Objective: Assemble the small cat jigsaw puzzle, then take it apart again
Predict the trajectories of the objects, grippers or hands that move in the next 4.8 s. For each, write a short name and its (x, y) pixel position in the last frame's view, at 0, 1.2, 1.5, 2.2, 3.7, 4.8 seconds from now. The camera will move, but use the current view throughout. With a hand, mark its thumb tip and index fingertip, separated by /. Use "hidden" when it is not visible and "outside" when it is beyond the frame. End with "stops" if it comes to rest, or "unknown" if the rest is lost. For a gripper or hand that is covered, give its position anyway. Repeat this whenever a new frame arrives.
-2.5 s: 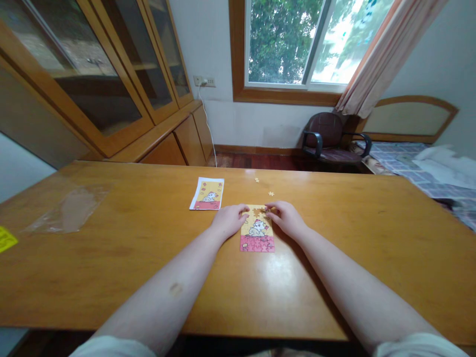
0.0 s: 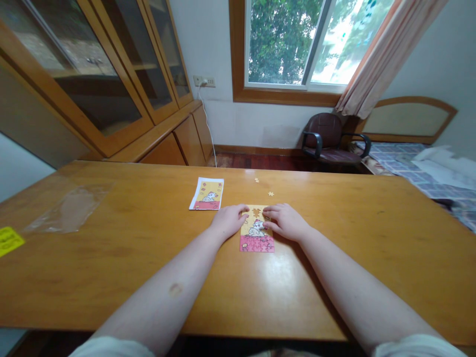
small yellow puzzle piece: (271, 193) (271, 193) (271, 194) (276, 203) (260, 224) (257, 221)
right hand: (262, 225)/(262, 217) (265, 214)/(265, 200) (267, 210)/(270, 196) (277, 204)/(277, 205) (263, 231)/(259, 231) (257, 226)/(255, 222)

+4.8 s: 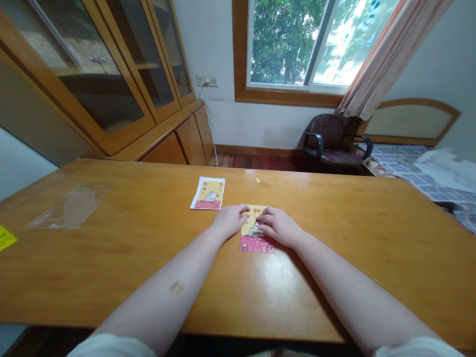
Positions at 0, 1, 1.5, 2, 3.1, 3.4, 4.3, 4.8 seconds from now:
small yellow puzzle piece: (258, 180) (258, 180) (257, 180) (274, 199) (277, 207) (278, 208) (257, 220) (256, 212)
right hand: (258, 226)/(256, 222) (266, 206)/(265, 202) (258, 190)/(259, 182) (277, 201)/(275, 201) (278, 209)/(278, 208) (277, 211)/(278, 211) (260, 225)/(261, 226) (257, 223)/(257, 216)

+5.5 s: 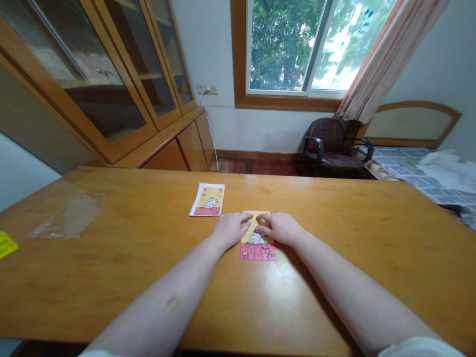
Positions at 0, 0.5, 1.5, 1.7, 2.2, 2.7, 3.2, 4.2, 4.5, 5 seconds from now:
small cat jigsaw puzzle: (257, 237) (257, 237) (257, 236) (257, 235) (258, 217) (256, 210) stops
left hand: (250, 223)/(252, 217) (246, 220)/(250, 215) (251, 233)/(251, 221) (253, 246)/(253, 227) (251, 230)/(252, 212) (248, 221)/(245, 205) (247, 233)/(236, 206) (250, 233)/(239, 208) (250, 233)/(239, 208) (242, 207)/(242, 200)
right hand: (257, 228)/(258, 220) (263, 221)/(262, 217) (261, 244)/(264, 219) (252, 259)/(261, 231) (253, 233)/(263, 214) (257, 224)/(266, 206) (269, 236)/(282, 205) (267, 234)/(277, 208) (267, 234)/(277, 208) (279, 210)/(280, 202)

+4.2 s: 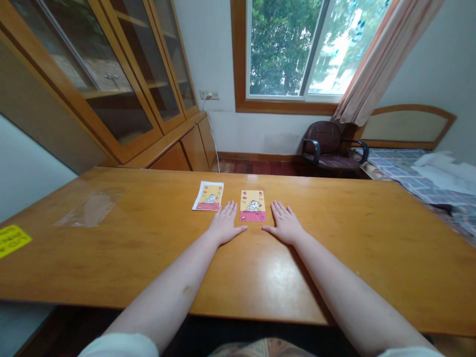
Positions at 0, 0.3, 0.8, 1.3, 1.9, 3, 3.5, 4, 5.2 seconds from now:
left hand: (247, 226)/(237, 204) (247, 226)/(237, 204) (239, 202)/(240, 196) (246, 199)/(246, 194) (242, 195)/(241, 193) (253, 214)/(255, 201) (253, 211)/(254, 202) (252, 202)/(256, 199) (254, 213)/(253, 198)
right hand: (262, 227)/(272, 204) (262, 227)/(272, 204) (273, 206)/(274, 199) (255, 207)/(259, 201) (261, 205)/(263, 193) (256, 206)/(255, 201) (254, 208)/(253, 206) (260, 204)/(254, 200) (255, 221)/(254, 200)

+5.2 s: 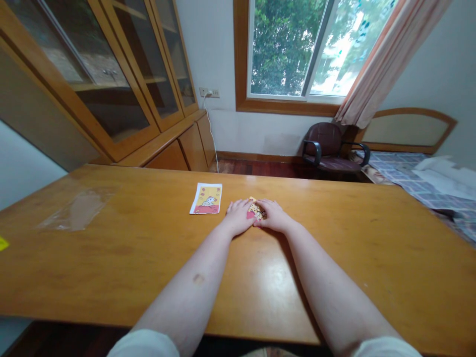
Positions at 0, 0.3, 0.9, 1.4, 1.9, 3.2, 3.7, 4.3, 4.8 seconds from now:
left hand: (254, 217)/(253, 201) (255, 217)/(253, 202) (253, 217)/(254, 200) (248, 209)/(253, 201) (248, 209)/(249, 205) (256, 211)/(255, 202) (259, 224)/(260, 215) (258, 217)/(257, 212) (252, 215)/(254, 215)
right hand: (255, 226)/(254, 203) (255, 220)/(254, 206) (254, 213)/(255, 200) (259, 208)/(257, 203) (261, 205)/(257, 199) (261, 206)/(256, 203) (267, 216)/(271, 203) (266, 215)/(263, 209) (259, 218)/(259, 215)

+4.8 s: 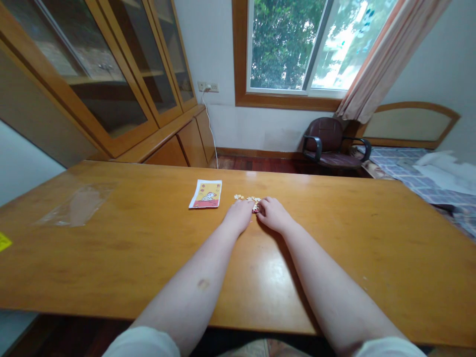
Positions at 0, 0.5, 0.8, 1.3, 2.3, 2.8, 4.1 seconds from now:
left hand: (252, 211)/(253, 210) (254, 212)/(251, 207) (254, 220)/(251, 212) (255, 216)/(254, 211) (252, 213)/(249, 209) (248, 213)/(248, 211) (242, 211)/(245, 208)

